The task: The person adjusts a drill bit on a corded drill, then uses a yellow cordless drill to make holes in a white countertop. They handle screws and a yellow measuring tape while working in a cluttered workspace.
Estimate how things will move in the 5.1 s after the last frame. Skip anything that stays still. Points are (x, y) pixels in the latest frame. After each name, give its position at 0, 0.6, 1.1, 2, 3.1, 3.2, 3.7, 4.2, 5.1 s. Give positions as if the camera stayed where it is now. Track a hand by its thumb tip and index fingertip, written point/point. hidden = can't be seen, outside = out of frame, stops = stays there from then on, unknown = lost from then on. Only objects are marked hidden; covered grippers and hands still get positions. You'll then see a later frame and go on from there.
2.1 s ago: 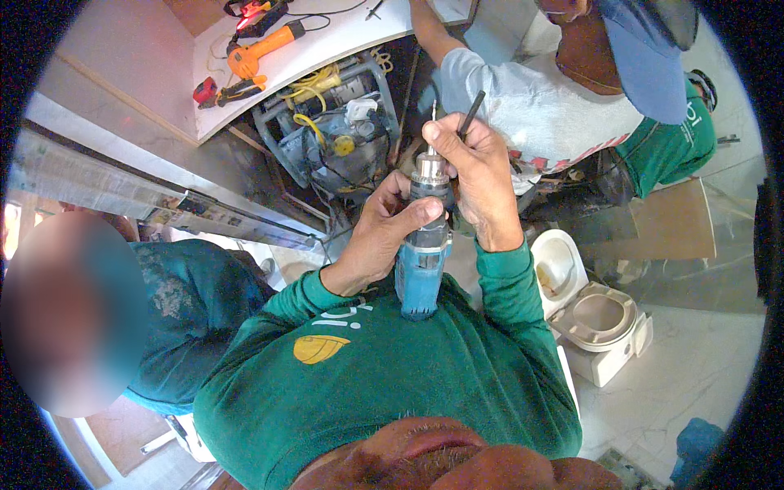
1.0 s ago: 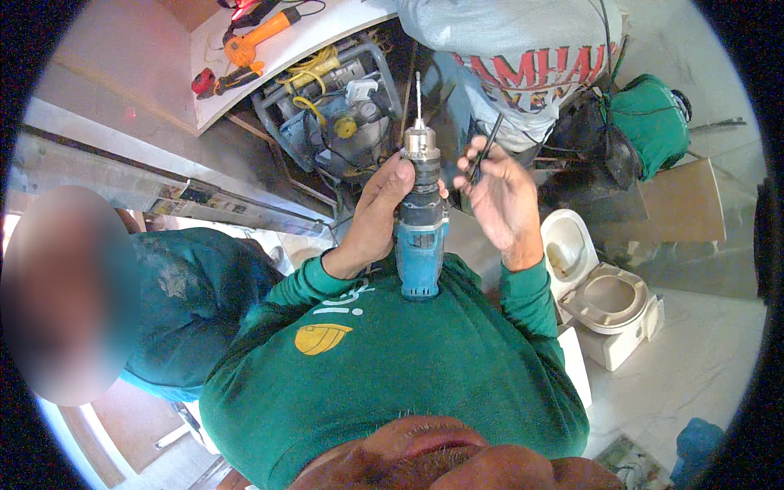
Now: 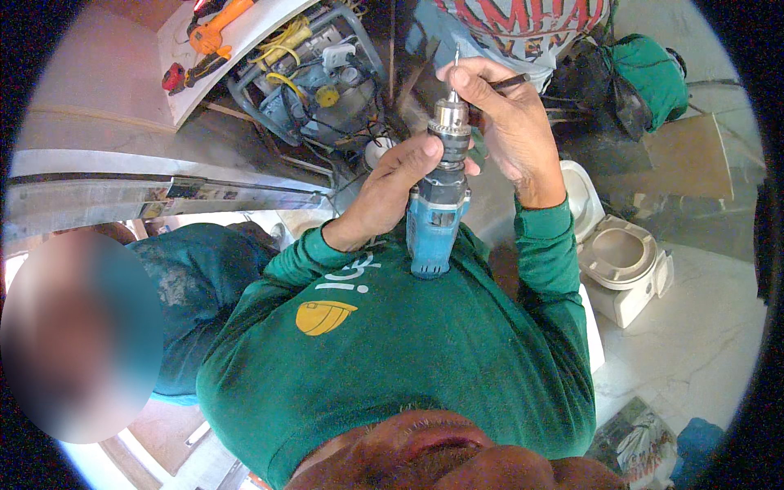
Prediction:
blue corded drill: (439, 206) (428, 203) (426, 201) (422, 197) (431, 204) (432, 204) (430, 195) (426, 189) (409, 194)
black chuck key: (505, 83) (494, 73) (493, 73) (482, 61) (468, 122) (471, 118) (473, 111) (451, 99) (424, 89)
steel drill bit: (456, 71) (437, 61) (431, 55) (421, 55) (436, 60) (437, 56) (428, 48) (418, 43) (382, 63)
left hand: (437, 141)/(463, 139) (428, 153)/(447, 133) (412, 132)/(448, 129) (403, 128)/(446, 144) (408, 130)/(454, 143) (421, 140)/(452, 141) (434, 145)/(446, 141) (436, 142)/(444, 137) (419, 112)/(413, 104)
right hand: (457, 74)/(442, 74) (441, 57)/(430, 66) (432, 59)/(427, 69) (425, 53)/(418, 63) (480, 134)/(486, 120) (482, 128)/(486, 116) (478, 121)/(477, 105) (462, 110)/(457, 95) (424, 73)/(434, 83)

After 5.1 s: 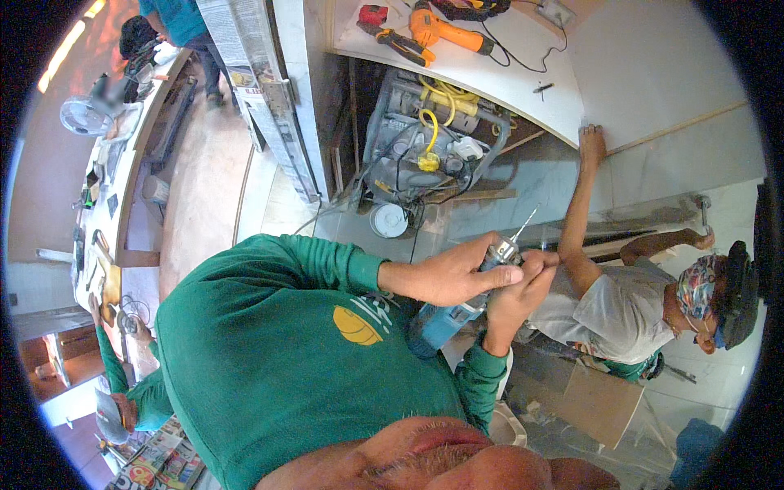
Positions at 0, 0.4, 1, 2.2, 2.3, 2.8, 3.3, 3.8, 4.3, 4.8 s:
blue corded drill: (453, 309) (451, 310) (448, 302) (445, 294) (446, 296) (439, 285) (451, 297) (453, 298) (448, 301) (445, 278)
black chuck key: (521, 258) (524, 260) (515, 261) (491, 276) (487, 284) (525, 281) (509, 273) (512, 277) (505, 283) (513, 239)
steel drill bit: (524, 224) (517, 219) (508, 212) (492, 194) (490, 199) (518, 202) (537, 232) (541, 235) (533, 233) (521, 191)
left hand: (518, 278)/(506, 259) (507, 274)/(493, 258) (495, 254)/(488, 257) (478, 258)/(477, 240) (476, 254)/(476, 244) (479, 196)/(488, 247) (494, 226)/(500, 266) (500, 232)/(501, 264) (504, 282)/(501, 270) (504, 232)/(499, 226)
right hand: (535, 255)/(526, 259) (530, 250)/(518, 255) (525, 247)/(519, 252) (512, 293)/(493, 271) (510, 298)/(490, 280) (519, 284)/(524, 267) (500, 290)/(520, 276) (502, 290)/(524, 277) (486, 278)/(511, 269) (507, 229)/(507, 231)

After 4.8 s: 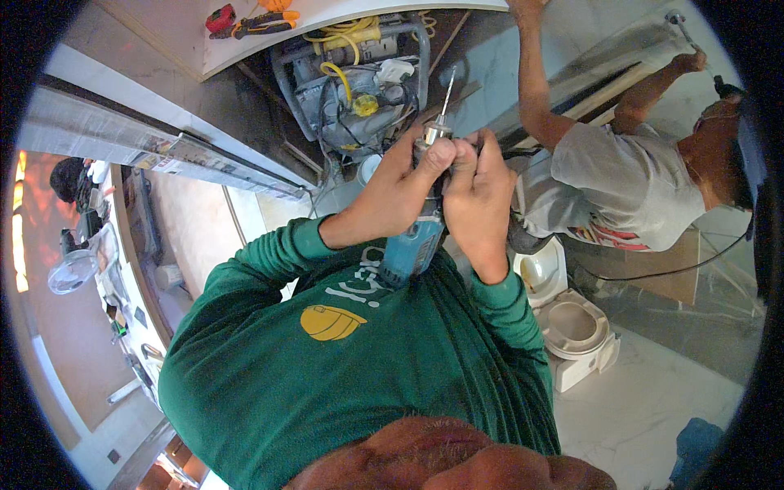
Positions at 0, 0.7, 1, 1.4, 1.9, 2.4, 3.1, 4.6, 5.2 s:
blue corded drill: (416, 230) (411, 223) (414, 230) (421, 240) (425, 255) (419, 258) (412, 237) (376, 213) (375, 213)
black chuck key: (473, 147) (482, 158) (466, 156) (481, 172) (478, 187) (477, 192) (465, 183) (464, 174) (401, 135)
steel drill bit: (448, 91) (430, 98) (443, 99) (465, 117) (473, 133) (484, 142) (466, 121) (394, 92) (372, 90)
left hand: (451, 148)/(450, 140) (395, 122)/(438, 156) (398, 128)/(448, 162) (414, 145)/(459, 180) (430, 186)/(463, 189) (432, 202)/(475, 200) (419, 165)/(455, 188) (404, 154)/(389, 142) (339, 113)/(394, 144)
right hand: (457, 141)/(463, 141) (480, 165)/(480, 155) (467, 167)/(471, 148) (477, 183)/(483, 164) (477, 199)/(482, 176) (482, 199)/(476, 171) (460, 194)/(472, 166) (470, 175)/(462, 176) (412, 148)/(406, 127)

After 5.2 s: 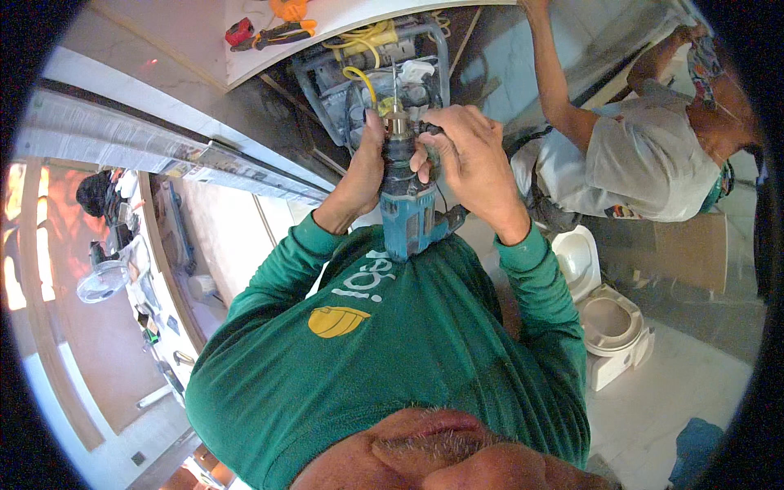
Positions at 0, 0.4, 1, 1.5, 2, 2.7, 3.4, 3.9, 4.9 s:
blue corded drill: (407, 206) (419, 225) (406, 226) (394, 212) (396, 196) (395, 190) (377, 207) (310, 235) (296, 221)
black chuck key: (428, 127) (460, 159) (457, 145) (428, 144) (429, 128) (407, 119) (418, 129) (321, 150) (337, 211)
steel drill bit: (396, 86) (408, 86) (429, 86) (408, 93) (385, 81) (374, 84) (376, 84) (268, 139) hidden
left hand: (366, 109)/(421, 137) (430, 140)/(451, 167) (432, 128)/(443, 144) (400, 124)/(417, 151) (349, 108)/(412, 122) (339, 99)/(405, 120) (349, 107)/(414, 147) (245, 175)/(310, 155) (328, 237)/(303, 209)
right hand: (439, 140)/(432, 119) (450, 169)/(446, 147) (432, 145)/(443, 150) (425, 144)/(428, 156) (429, 136)/(429, 125) (423, 129)/(410, 110) (427, 124)/(403, 110) (319, 165)/(319, 157) (333, 232)/(320, 207)

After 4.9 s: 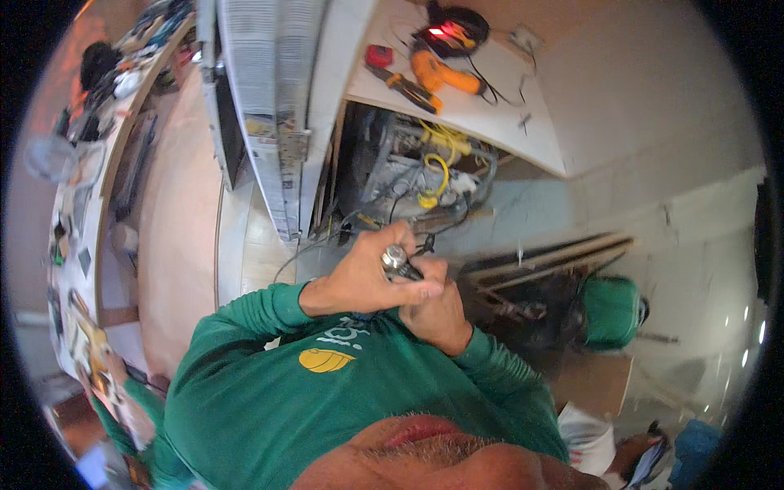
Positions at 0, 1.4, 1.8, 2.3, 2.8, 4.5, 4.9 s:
blue corded drill: (398, 267) (410, 267) (452, 263) (542, 198) (532, 111) (527, 60) (525, 61)
black chuck key: (414, 272) (374, 266) (434, 288) (566, 180) (529, 131) (516, 120) (516, 120)
steel drill bit: hidden (399, 196) hidden hidden hidden (555, 75) (555, 75)
left hand: (433, 293)/(405, 260) (430, 240)/(408, 236) (480, 245)/(462, 234) (581, 94)/(564, 134) (564, 23)/(557, 52) (525, 62)/(522, 66) (523, 61)/(522, 67)
right hand: (396, 286)/(404, 262) (380, 281)/(375, 304) (420, 297)/(419, 309) (562, 186)/(555, 203) (546, 117)/(528, 129) (510, 76)/(515, 79) (509, 78)/(511, 81)

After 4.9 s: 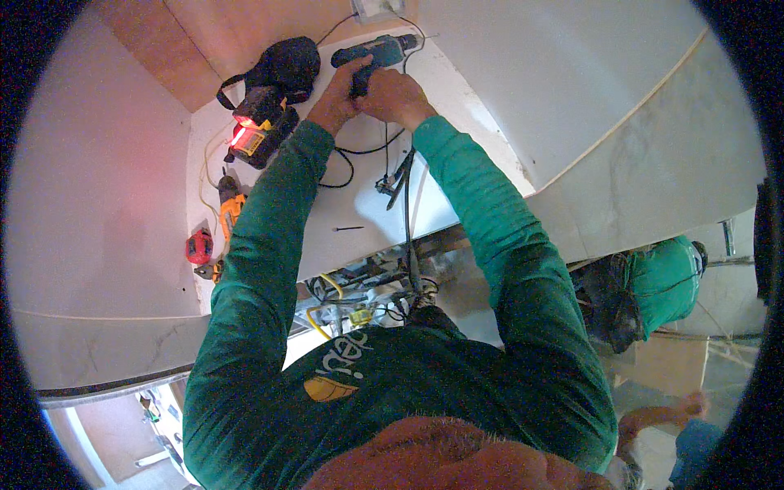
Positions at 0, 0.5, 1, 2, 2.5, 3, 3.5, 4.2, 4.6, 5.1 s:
left hand: (370, 59)/(377, 65) (362, 61)/(364, 56) (353, 48)/(360, 55) (369, 48)/(366, 56) (370, 51)/(372, 60) (372, 49)/(370, 56) (375, 52)/(372, 57) stops
right hand: (364, 103)/(377, 97) (347, 97)/(365, 89) (473, 163)/(493, 142) (481, 168)/(499, 147) (471, 173)/(489, 150) (472, 168)/(491, 145) stops

